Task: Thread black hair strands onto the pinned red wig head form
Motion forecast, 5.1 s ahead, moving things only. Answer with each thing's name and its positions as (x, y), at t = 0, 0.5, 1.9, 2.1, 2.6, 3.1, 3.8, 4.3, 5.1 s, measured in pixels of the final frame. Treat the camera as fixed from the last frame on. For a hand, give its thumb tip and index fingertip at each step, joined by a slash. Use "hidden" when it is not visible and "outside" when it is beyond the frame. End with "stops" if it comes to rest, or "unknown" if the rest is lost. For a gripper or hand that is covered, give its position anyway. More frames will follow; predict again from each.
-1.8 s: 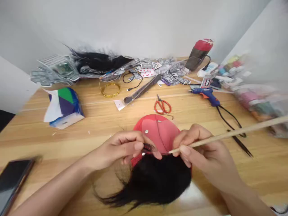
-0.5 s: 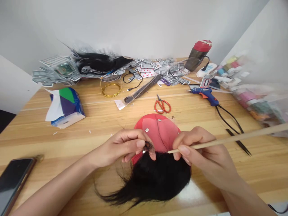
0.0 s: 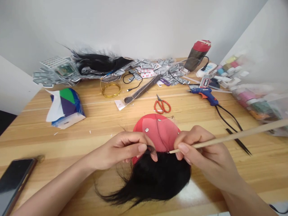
long wooden-handled hair hook: (232, 137) (235, 135) (219, 180) (215, 177) (215, 178) (216, 179) (220, 169) (228, 152) (252, 126)
small bundle of black hair strands: (150, 149) hidden (123, 151) (122, 151) (122, 151) (122, 150) (122, 150) (123, 147) hidden
right hand: (178, 142)/(185, 156) (181, 137)/(187, 150) (182, 163)/(192, 176) (176, 154)/(181, 174) (177, 155)/(179, 167) (177, 153)/(181, 175) (178, 155)/(181, 161) (176, 148)/(182, 156) (177, 140)/(180, 150)

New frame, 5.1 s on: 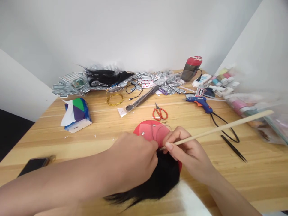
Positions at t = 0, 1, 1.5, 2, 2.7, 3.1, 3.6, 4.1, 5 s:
long wooden-handled hair hook: (218, 129) (208, 129) (203, 144) (204, 134) (204, 145) (203, 148) (203, 135) (203, 137) (207, 139)
small bundle of black hair strands: hidden hidden (145, 153) (142, 148) (138, 142) (138, 141) (139, 143) (141, 147) hidden
left hand: (151, 152)/(144, 163) (139, 162)/(135, 175) (141, 153)/(135, 166) (140, 146)/(140, 160) (134, 139)/(131, 151) (135, 137)/(136, 146) (136, 139)/(137, 152) (139, 144)/(145, 152) unknown
right hand: (165, 141)/(168, 149) (165, 140)/(168, 147) (166, 148)/(167, 153) (166, 143)/(170, 149) (164, 146)/(164, 152) (164, 149)/(163, 155) (163, 144)/(165, 153) (164, 144)/(168, 156) (169, 140)/(172, 151)

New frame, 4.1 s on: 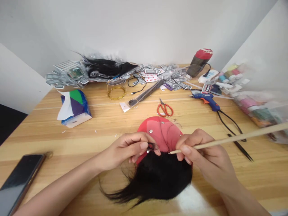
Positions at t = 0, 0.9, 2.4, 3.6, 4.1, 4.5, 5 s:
long wooden-handled hair hook: (230, 139) (237, 142) (213, 184) (244, 154) (218, 175) (223, 172) (222, 179)
small bundle of black hair strands: (151, 146) hidden (125, 151) stops
right hand: (180, 144)/(182, 158) (185, 140)/(188, 152) (183, 162)/(187, 178) (205, 135)/(208, 135) (178, 149)/(169, 148) (180, 143)/(177, 144) (185, 158)/(185, 167)

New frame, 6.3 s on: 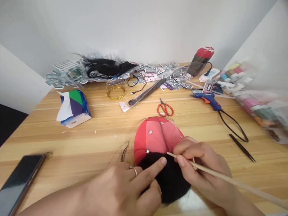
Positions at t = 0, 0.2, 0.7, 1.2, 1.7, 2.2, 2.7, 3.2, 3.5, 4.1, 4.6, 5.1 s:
long wooden-handled hair hook: (226, 179) (228, 176) (230, 167) (227, 182) (227, 176) (230, 159) (224, 181) (225, 178) (226, 176) (229, 162) (250, 144) (259, 138)
left hand: (152, 189)/(147, 191) (153, 188)/(148, 191) (152, 188)/(149, 191) (152, 187)/(147, 191) (152, 189)/(148, 192) (150, 188)/(150, 192) (151, 188)/(151, 189) (150, 188)/(151, 191) (150, 188)/(147, 190) (151, 186)/(149, 192) (163, 157)/(146, 168) (159, 154)/(151, 162)
right hand: (179, 154)/(185, 165) (179, 154)/(185, 164) (179, 151)/(184, 160) (179, 154)/(183, 166) (180, 152)/(184, 162) (188, 139)/(192, 144) (181, 155)/(187, 172) (178, 156)/(185, 164) (178, 155)/(185, 163) (178, 150)/(183, 157) (179, 142)/(183, 154) (178, 140)/(183, 153)

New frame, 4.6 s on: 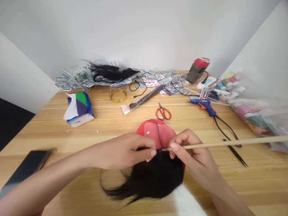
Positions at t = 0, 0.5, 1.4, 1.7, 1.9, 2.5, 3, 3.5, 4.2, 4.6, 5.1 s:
long wooden-handled hair hook: (227, 143) (233, 137) (221, 134) (213, 139) (210, 143) (212, 144) (215, 143) (213, 148) (214, 139) (213, 143) (215, 141)
small bundle of black hair strands: hidden hidden (131, 136) (150, 153) (149, 153) (148, 151) (143, 143) (143, 142) (144, 144) (145, 147) (145, 148)
left hand: (157, 154)/(142, 162) (154, 152)/(147, 159) (144, 161)/(138, 174) (145, 153)/(151, 162) (145, 152)/(146, 164) (146, 150)/(146, 163) (141, 139)/(147, 147) (141, 140)/(147, 147) (142, 141)/(149, 149) (144, 144)/(152, 152) (144, 146)/(150, 157)
right hand: (171, 141)/(175, 152) (170, 139)/(175, 151) (173, 139)/(175, 148) (174, 141)/(175, 148) (173, 143)/(174, 149) (173, 144)/(176, 150) (171, 143)/(175, 152) (168, 145)/(169, 153) (169, 140)/(174, 155) (170, 140)/(175, 156) (171, 137)/(178, 155)

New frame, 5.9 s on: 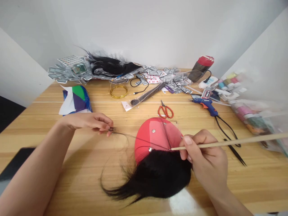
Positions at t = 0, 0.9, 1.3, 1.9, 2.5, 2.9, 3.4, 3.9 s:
long wooden-handled hair hook: (232, 142) (250, 140) outside (284, 135) (198, 165) (198, 168) (199, 207) hidden
small bundle of black hair strands: (110, 130) (123, 109) (131, 115) (114, 103) (120, 112) (136, 127) (152, 128) (136, 143)
left hand: (111, 131)/(107, 137) (124, 111)/(123, 120) (130, 118)/(129, 129) (114, 107)/(107, 119) (120, 115)/(112, 128) (135, 131)/(127, 145) (149, 135)/(145, 146) (162, 191)/(156, 194)
right hand: (183, 135)/(188, 154) (197, 126)/(204, 136) (229, 77)/(241, 86) (237, 100)/(237, 99) (174, 144)/(167, 146) (174, 144)/(175, 151) (197, 179)/(185, 192) (271, 214)/(264, 215)

